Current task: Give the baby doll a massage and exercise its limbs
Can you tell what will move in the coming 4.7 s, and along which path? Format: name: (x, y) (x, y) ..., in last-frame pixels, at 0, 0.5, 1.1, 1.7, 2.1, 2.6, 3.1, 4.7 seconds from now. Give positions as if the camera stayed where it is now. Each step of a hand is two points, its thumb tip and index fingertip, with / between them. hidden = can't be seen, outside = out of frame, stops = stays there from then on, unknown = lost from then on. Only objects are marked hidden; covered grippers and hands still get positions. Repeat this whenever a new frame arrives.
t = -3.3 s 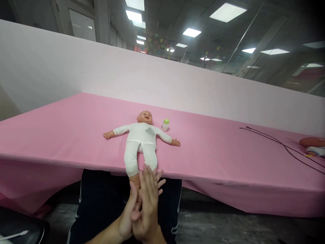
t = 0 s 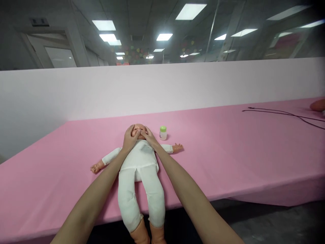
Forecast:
baby doll in white bodysuit: (139, 162) (140, 162) (140, 162) (140, 161) (140, 162) (140, 161) (137, 163) (132, 167)
left hand: (139, 129)/(135, 124) (132, 133)/(132, 128) (135, 135)/(131, 129) (127, 144)/(128, 139) (125, 146)/(126, 143) (124, 153)/(121, 147) (110, 155)/(102, 153) (125, 149)/(129, 142)
right hand: (140, 129)/(141, 126) (144, 130)/(142, 126) (141, 134)/(142, 128) (147, 138)/(149, 146) (154, 143)/(154, 145) (155, 146)/(159, 149) (174, 150)/(180, 149) (148, 158)/(151, 141)

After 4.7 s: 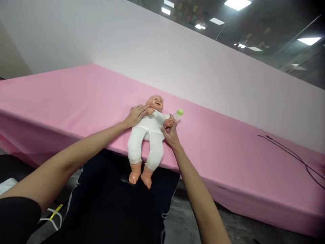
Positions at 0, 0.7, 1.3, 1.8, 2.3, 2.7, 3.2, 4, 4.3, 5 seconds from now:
left hand: (146, 111)/(150, 107) (143, 110)/(145, 105) (141, 106)/(141, 103) (133, 100)/(133, 103) (138, 103)/(136, 104) (140, 108)/(138, 107) stops

